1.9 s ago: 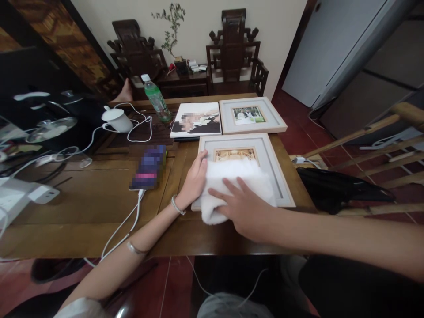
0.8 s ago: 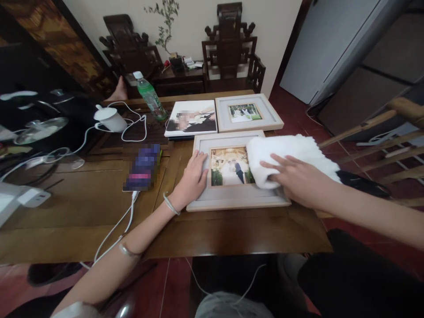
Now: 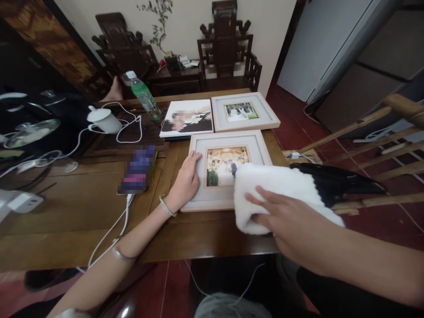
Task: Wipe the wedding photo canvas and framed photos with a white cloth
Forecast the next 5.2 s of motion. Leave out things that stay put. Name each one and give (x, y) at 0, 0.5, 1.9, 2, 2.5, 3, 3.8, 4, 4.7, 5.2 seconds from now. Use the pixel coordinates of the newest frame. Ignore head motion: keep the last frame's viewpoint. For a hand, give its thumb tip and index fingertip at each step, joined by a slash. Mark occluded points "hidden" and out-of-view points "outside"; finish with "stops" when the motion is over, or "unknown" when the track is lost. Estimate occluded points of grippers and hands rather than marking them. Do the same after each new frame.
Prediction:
white cloth: (278, 198) (248, 127) (235, 193) (226, 191) (223, 129) (284, 148) (239, 152) (257, 122) (249, 154) (244, 160)
left hand: (195, 171)/(204, 155) (195, 171)/(204, 155) (199, 163)/(205, 155) (195, 159)/(202, 153) (200, 169)/(200, 149) (196, 170)/(201, 151) stops
right hand: (269, 228)/(250, 219) (250, 147)/(233, 141) (233, 223)/(211, 217) (223, 223)/(204, 216) (213, 150)/(210, 149) (267, 167)/(264, 166) (239, 167)/(224, 166) (250, 143)/(237, 140) (237, 179)/(225, 168) (228, 185)/(221, 181)

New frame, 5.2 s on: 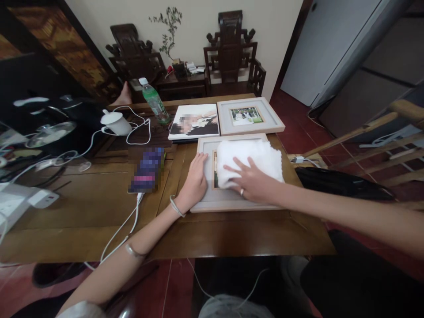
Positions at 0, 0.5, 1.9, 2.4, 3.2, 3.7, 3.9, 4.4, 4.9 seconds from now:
white cloth: (249, 163) (237, 156) (247, 186) (276, 157) (254, 194) (235, 182) (236, 167) (230, 142) (282, 139)
right hand: (233, 187)/(226, 183) (221, 180)/(215, 174) (231, 216)/(228, 214) (259, 176)/(256, 173) (231, 221)/(228, 215) (214, 203)/(216, 197) (226, 192)/(217, 185) (227, 161)/(217, 159) (271, 157)/(263, 159)

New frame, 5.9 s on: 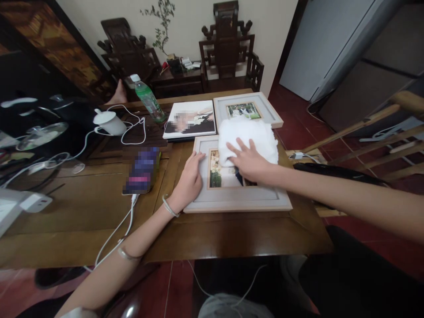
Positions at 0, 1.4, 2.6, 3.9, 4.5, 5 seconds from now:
white cloth: (247, 142) (273, 176) (277, 152) (283, 175) stops
framed wedding photo with golden background: (233, 169) (233, 169) (234, 169) (254, 88) (301, 82) (330, 47)
framed wedding photo with green garden: (244, 110) (244, 110) (244, 110) hidden (235, 113) (250, 105)
left hand: (198, 172)/(207, 155) (198, 173)/(207, 155) (201, 170)/(193, 151) (192, 103)/(208, 105) (229, 121)/(229, 125) (231, 118)/(229, 117)
right hand: (242, 165)/(229, 158) (278, 198)/(254, 200) (300, 176)/(269, 172) (303, 111)/(296, 100) (343, 103)/(342, 90) (381, 81)/(384, 61)

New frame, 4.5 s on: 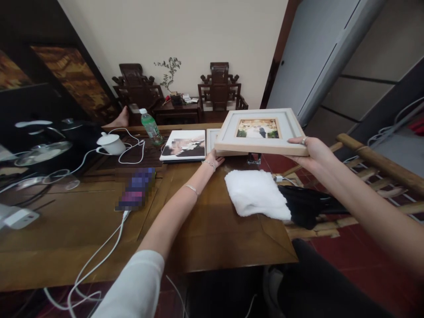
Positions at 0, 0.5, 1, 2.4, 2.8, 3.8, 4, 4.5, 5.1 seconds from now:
white cloth: (256, 193) (256, 193) (256, 193) (256, 193) (256, 193) (281, 182) (279, 175) (277, 170) (243, 181)
framed wedding photo with golden background: (258, 129) (269, 114) hidden (230, 142) stops
framed wedding photo with green garden: (222, 140) (232, 136) (209, 164) (198, 199) (199, 199) (200, 196) (205, 196) (215, 194) (212, 189)
left hand: (217, 147)/(217, 150) (217, 146)/(216, 145) (167, 189)/(167, 181) (159, 236)/(160, 223) (158, 235)/(160, 224) (163, 230)/(163, 222) (170, 226)/(170, 219) (184, 232)/(183, 240) (194, 193)/(192, 178)
right hand: (289, 143)/(288, 134) (305, 132)/(304, 121) unknown

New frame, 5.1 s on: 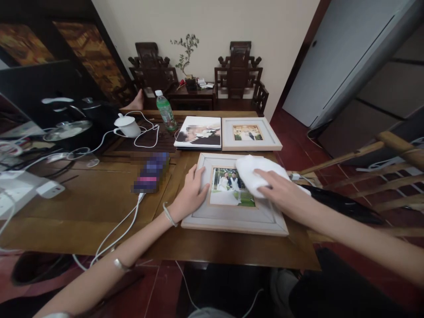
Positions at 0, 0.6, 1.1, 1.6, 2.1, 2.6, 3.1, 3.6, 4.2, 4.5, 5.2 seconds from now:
white cloth: (265, 177) (259, 153) (240, 154) (287, 184) (271, 160) (279, 208) (268, 165) (264, 192) (270, 196) (254, 194) (265, 204)
left hand: (208, 183)/(206, 168) (203, 183)/(215, 167) stops
right hand: (275, 188)/(261, 191) (263, 171)/(240, 165) (240, 168)/(225, 167) (284, 206)/(262, 200) (274, 177)/(255, 172) (277, 231)/(250, 219) (264, 182)/(247, 176) (262, 216)/(238, 206) (265, 223)/(241, 212) (257, 218)/(231, 211) (267, 235)/(235, 223)

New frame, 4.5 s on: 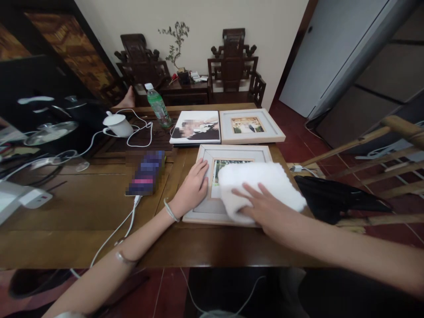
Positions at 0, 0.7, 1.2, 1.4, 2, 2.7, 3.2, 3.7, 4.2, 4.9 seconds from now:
white cloth: (258, 190) (269, 200) (261, 151) (267, 170) (256, 144) (259, 199) (265, 170) (257, 177) (262, 197) (254, 165)
right hand: (264, 216)/(235, 210) (276, 233)/(241, 222) (265, 172)/(245, 170) (266, 192)/(246, 186) (269, 163)/(242, 164) (270, 232)/(237, 219) (265, 192)/(244, 185) (260, 202)/(232, 192) (264, 228)/(232, 212) (256, 188)/(233, 180)

